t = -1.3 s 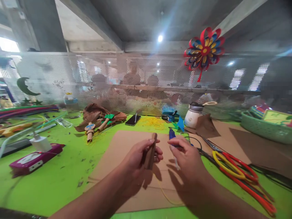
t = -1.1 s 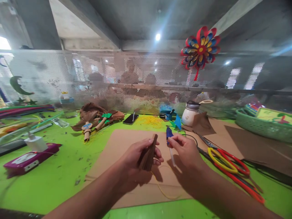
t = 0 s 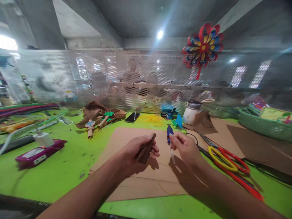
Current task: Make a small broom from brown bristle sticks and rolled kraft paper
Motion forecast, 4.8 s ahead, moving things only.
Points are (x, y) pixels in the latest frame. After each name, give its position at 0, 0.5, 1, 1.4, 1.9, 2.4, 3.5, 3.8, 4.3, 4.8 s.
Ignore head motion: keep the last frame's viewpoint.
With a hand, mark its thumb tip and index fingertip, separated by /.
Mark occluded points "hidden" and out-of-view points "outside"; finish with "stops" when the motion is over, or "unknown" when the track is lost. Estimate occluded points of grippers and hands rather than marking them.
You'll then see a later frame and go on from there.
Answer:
pleated brown paper bundle: (146, 150) (147, 152) (151, 165) (149, 161) (150, 165) (150, 165) (149, 160) (151, 147) (162, 141) (159, 144)
thin yellow string: (163, 189) (164, 190) hidden hidden hidden hidden (154, 177) (142, 167) stops
left hand: (152, 138)/(156, 144) (154, 138)/(159, 147) (160, 147)/(172, 174) (159, 146)/(164, 157) (161, 156)/(164, 167) (160, 157)/(162, 169) (156, 143)/(159, 157) (138, 125)/(137, 127) (168, 144)/(161, 147) (166, 146)/(164, 148)
right hand: (170, 135)/(173, 146) (166, 142)/(166, 146) (162, 151)/(159, 149) (162, 152)/(161, 149) (166, 159)/(158, 153) (167, 162)/(161, 156) (166, 155)/(166, 157) (165, 147)/(167, 149) (167, 142)/(171, 147) (170, 151)/(168, 145)

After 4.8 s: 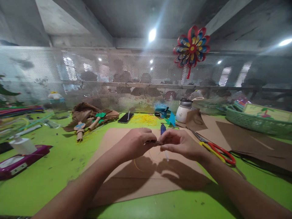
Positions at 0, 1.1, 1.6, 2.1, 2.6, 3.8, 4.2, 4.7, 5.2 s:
pleated brown paper bundle: (151, 143) (147, 152) (147, 146) (152, 135) (151, 136) (149, 132) (147, 130) (155, 135) (155, 130)
thin yellow string: (137, 165) (136, 166) (135, 166) (136, 164) (152, 130) (154, 152) (148, 152) (153, 168) (151, 162)
left hand: (158, 144)/(157, 146) (158, 148)/(158, 148) (158, 141)/(160, 139) (154, 142)/(153, 142) (155, 138)/(157, 135) (147, 131)/(151, 130) (142, 127)/(149, 125) (153, 137)/(162, 135) (152, 126)/(158, 132)
right hand: (162, 149)/(161, 143) (160, 143)/(156, 131) (155, 141)/(154, 143) (161, 140)/(160, 132) (163, 138)/(159, 129) (157, 178)/(147, 175) (163, 138)/(160, 145) (159, 147)/(155, 132) (156, 146)/(153, 133)

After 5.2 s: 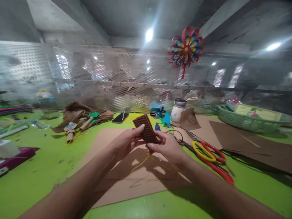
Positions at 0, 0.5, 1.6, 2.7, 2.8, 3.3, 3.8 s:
pleated brown paper bundle: (146, 130) (139, 142) (133, 144) (133, 163) (133, 159) (145, 127) (140, 130)
thin yellow string: (141, 163) (138, 171) (123, 178) (111, 178) (113, 175) (147, 164) (151, 160)
left hand: (144, 127)/(150, 132) (145, 133)/(147, 132) (144, 137)/(143, 139) (149, 162)/(150, 167) (148, 150)/(149, 163) (151, 150)/(151, 156) (145, 130)/(148, 129)
right hand: (147, 147)/(145, 134) (138, 158)/(137, 151) (157, 133)/(159, 136) (151, 161)/(141, 158) (151, 156)/(143, 156) (156, 134)/(154, 132) (150, 140)/(148, 139)

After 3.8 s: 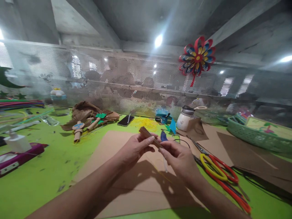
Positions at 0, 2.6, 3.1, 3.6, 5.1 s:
pleated brown paper bundle: (150, 137) (129, 129) (128, 129) (129, 129) (147, 140)
thin yellow string: (161, 172) (131, 151) (129, 152) (131, 153) (139, 165)
left hand: (155, 138)/(158, 137) (132, 126)/(133, 129) (130, 125)/(131, 129) (131, 126)/(132, 129) (148, 136)/(153, 138)
right hand: (160, 149)/(157, 147) (150, 118)/(151, 116) (142, 121)/(144, 119) (148, 102)/(149, 100) (147, 121)/(148, 125)

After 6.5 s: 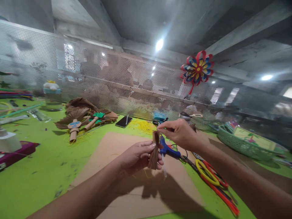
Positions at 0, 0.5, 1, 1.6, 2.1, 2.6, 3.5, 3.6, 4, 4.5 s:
pleated brown paper bundle: (155, 150) (155, 151) (155, 149) (156, 151) (155, 149) (154, 147) (149, 143) (148, 143) (145, 144) (146, 145)
thin yellow string: (148, 175) (148, 176) (149, 174) (147, 175) (147, 173) (146, 174) (143, 171) (143, 172) (140, 173) (140, 173)
left hand: (156, 145)/(161, 149) (157, 146)/(160, 151) (156, 144)/(161, 146) (158, 147)/(162, 149) (157, 145)/(161, 147) (156, 144)/(161, 146) (153, 137)/(154, 139) (152, 135)/(153, 140) (148, 132)/(153, 142) (150, 134)/(151, 146)
right hand: (160, 131)/(157, 133) (160, 133)/(158, 137) (161, 141)/(159, 146) (161, 143)/(161, 148) (162, 154)/(162, 160) (161, 154)/(164, 160) (152, 143)/(155, 151) (151, 142)/(154, 150) (151, 140)/(153, 145) (148, 137)/(154, 146)

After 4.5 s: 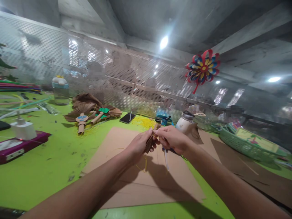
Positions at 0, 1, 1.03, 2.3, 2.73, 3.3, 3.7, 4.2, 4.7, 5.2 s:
pleated brown paper bundle: (151, 139) (151, 140) (151, 140) (152, 142) (152, 144) (147, 138) (146, 136) (124, 120) (119, 115) (150, 149)
thin yellow string: (146, 164) (145, 163) (145, 163) (146, 164) (147, 165) (144, 157) (141, 159) (123, 171) (118, 191) (140, 168)
left hand: (155, 128)/(156, 140) (154, 130)/(158, 139) (154, 130)/(158, 139) (155, 133)/(159, 138) (160, 136)/(161, 137) (150, 129)/(149, 130) (147, 126)/(146, 126) (125, 113)/(124, 114) (121, 108)/(126, 108) (161, 136)/(159, 141)
right hand: (154, 131)/(160, 140) (158, 131)/(158, 136) (158, 131)/(158, 137) (155, 134)/(160, 142) (158, 138)/(164, 143) (153, 145)/(158, 156) (142, 163)/(143, 173) (133, 202)/(135, 209) outside (164, 129)/(159, 137)

